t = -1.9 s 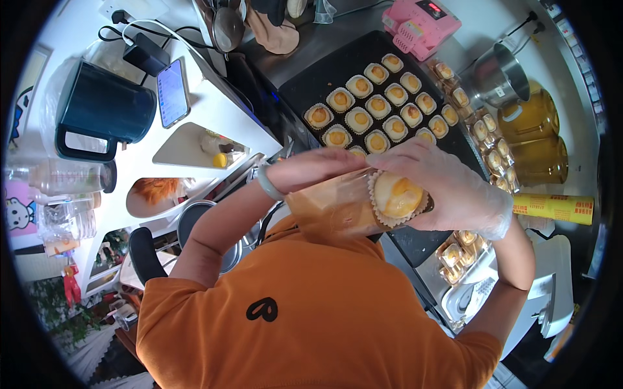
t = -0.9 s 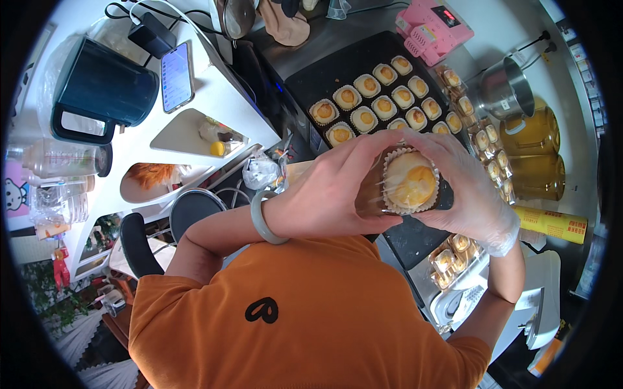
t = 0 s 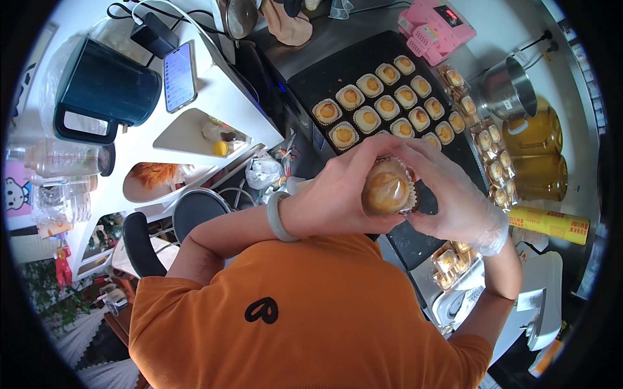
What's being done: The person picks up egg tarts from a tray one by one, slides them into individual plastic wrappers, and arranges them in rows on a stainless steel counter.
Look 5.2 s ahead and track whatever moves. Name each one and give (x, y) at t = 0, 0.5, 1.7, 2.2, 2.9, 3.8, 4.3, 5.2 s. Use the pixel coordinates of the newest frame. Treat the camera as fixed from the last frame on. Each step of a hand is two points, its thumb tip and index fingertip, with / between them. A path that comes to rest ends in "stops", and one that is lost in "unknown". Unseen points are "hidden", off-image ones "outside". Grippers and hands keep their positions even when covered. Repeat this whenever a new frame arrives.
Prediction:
egg tart in paper cup: (389, 188) (378, 180) (387, 193) (398, 184) (380, 187) (360, 134) (390, 138) (400, 162)
clear and brown plastic wrapper: (380, 193) (366, 195) (379, 197) (399, 179) (384, 174) (375, 108) (399, 121) (400, 142)
left hand: (395, 219)/(399, 139) (394, 206)/(380, 136) (383, 154)/(394, 153) (394, 142)/(406, 123) (392, 120)/(392, 130) (357, 64)/(360, 69) (387, 90)/(394, 86) (373, 115)/(373, 104)
right hand: (413, 210)/(395, 145) (400, 206)/(411, 192) (420, 183)/(424, 181) (434, 175)/(441, 181) (428, 176)/(434, 173) (463, 152)/(461, 143) (433, 141)/(449, 133) (429, 146)/(444, 148)

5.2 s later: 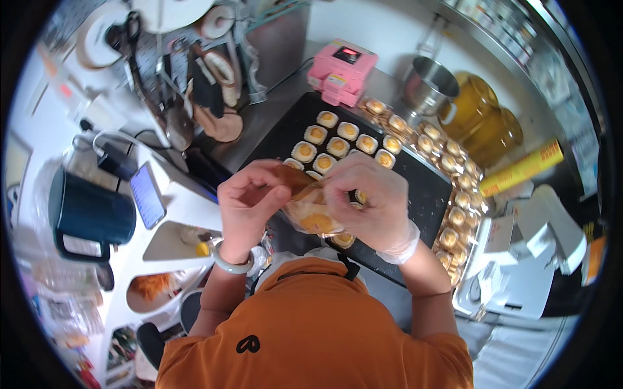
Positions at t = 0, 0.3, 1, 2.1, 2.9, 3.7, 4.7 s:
egg tart in paper cup: (315, 216) (327, 216) (342, 210) (507, 204) (409, 115) (403, 103) (411, 114)
clear and brown plastic wrapper: (310, 202) (325, 203) (344, 202) (507, 205) (410, 117) (405, 104) (413, 115)
left hand: (286, 191)/(282, 183) (293, 176)/(291, 174) (327, 180)/(322, 171) (329, 183)/(328, 172) (293, 212)/(290, 205) (298, 213)/(296, 208) (300, 219)/(299, 210)
right hand: (332, 195)/(338, 192) (355, 193)/(363, 190) (353, 194)/(355, 181) (511, 201)/(510, 206) (420, 122)/(420, 123) (413, 106)/(413, 105) (424, 135)/(425, 132)

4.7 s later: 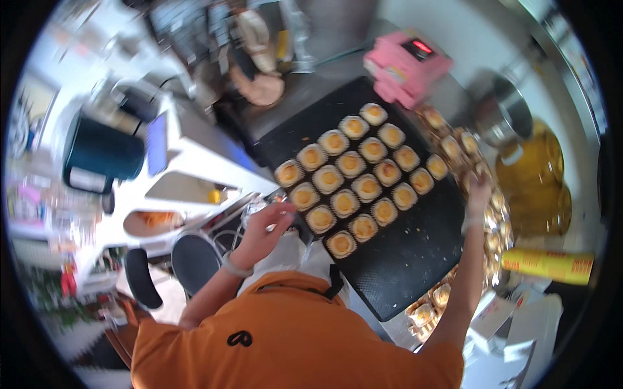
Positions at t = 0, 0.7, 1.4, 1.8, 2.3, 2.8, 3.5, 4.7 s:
left hand: (289, 220)/(293, 210) (230, 237)/(231, 230) (233, 186)/(234, 186) (225, 187)/(224, 181) unknown
right hand: (473, 174)/(475, 170) (380, 228)/(379, 225) (289, 270)/(288, 271) (294, 279)/(293, 275) (295, 277)/(294, 275) (296, 273)/(294, 270) (292, 272)/(292, 269) (268, 258)/(268, 251)

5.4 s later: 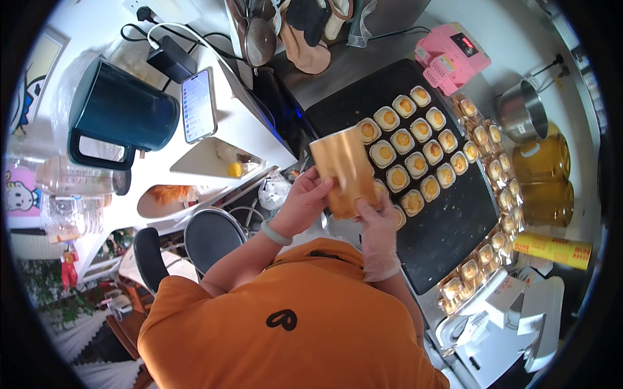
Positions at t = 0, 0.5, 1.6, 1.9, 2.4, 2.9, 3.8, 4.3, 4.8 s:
stack of brown wrappers: (345, 172) (328, 109) (331, 108) (336, 104) (337, 105) (331, 104) stops
egg tart in paper cup: (471, 151) (471, 151) (471, 151) (471, 151) (471, 151) (471, 151) (481, 160) (485, 165) (417, 135)
clear and brown plastic wrapper: hidden hidden hidden hidden hidden (366, 156) (336, 178) (362, 168) (373, 164)
left hand: (328, 177)/(333, 163) (324, 109)/(326, 102) (327, 99)/(329, 91) (336, 103)/(339, 96) (343, 100)/(342, 98) (368, 154)/(367, 147) (330, 178)/(328, 174) (357, 164)/(354, 161) (380, 148)/(377, 150)
right hand: (359, 201)/(363, 193) (411, 230)/(410, 223) (412, 240)/(414, 230) (413, 246)/(415, 237) (416, 246)/(417, 237) (388, 151)/(390, 137) (461, 139)/(470, 149) (480, 166)/(493, 168) (424, 158)/(436, 103)

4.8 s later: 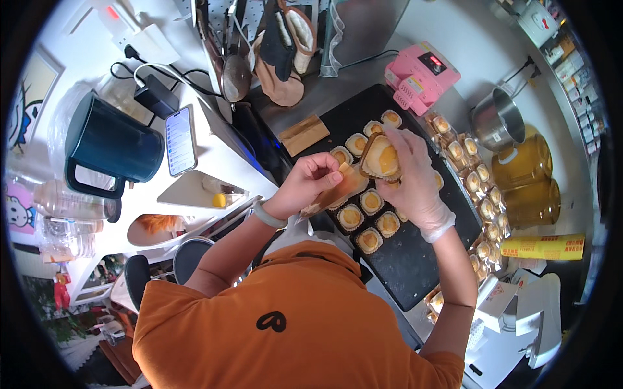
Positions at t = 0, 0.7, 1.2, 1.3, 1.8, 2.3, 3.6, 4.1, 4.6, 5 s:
egg tart in paper cup: (383, 159) (356, 186) (350, 209) (351, 208) (351, 197) (329, 195) (449, 115) stops
clear and brown plastic wrapper: (337, 190) (318, 202) (307, 219) (307, 219) (317, 208) (321, 190) (448, 123) (450, 117) stops
left hand: (342, 175)/(340, 176) (325, 177)/(342, 170) (337, 200)/(359, 207) (341, 212)/(361, 209) (329, 171)/(359, 174) (330, 160)/(356, 156) (259, 197)/(270, 197) (305, 138)/(305, 133) (314, 130)/(314, 125) (308, 119)/(307, 116)
right hand: (386, 180)/(391, 128) (370, 198)/(337, 160) (367, 216)/(327, 177) (366, 219)/(326, 179) (375, 214)/(333, 159) (346, 207)/(354, 196) (453, 127)/(451, 128) (435, 177)/(426, 172) (362, 238)/(355, 238) (358, 218)/(351, 216)

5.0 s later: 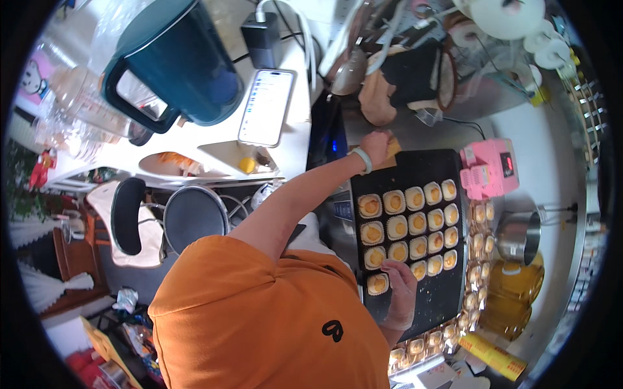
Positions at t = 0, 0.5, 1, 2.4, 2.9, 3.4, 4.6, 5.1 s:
egg tart in paper cup: (450, 260) (450, 260) (450, 260) (447, 249) (453, 253) (470, 240) (416, 268) (410, 276)
clear and brown plastic wrapper: (391, 149) (357, 247) (383, 251) (372, 236) (379, 242) (404, 236) (370, 255) (367, 261)
left hand: (384, 147)/(385, 144) (375, 240)/(372, 235) (382, 247)/(383, 243) (374, 231)/(375, 227) (383, 233)/(381, 230) (412, 224)/(407, 220) (404, 245)/(416, 245) (398, 266)/(409, 265)
right hand: (394, 270)/(388, 265) (390, 225)/(381, 220) (399, 249)/(395, 236) (439, 246)/(444, 250) (443, 252)/(457, 258) (455, 250)/(488, 224) (422, 279)/(424, 238) (411, 294)/(418, 247)

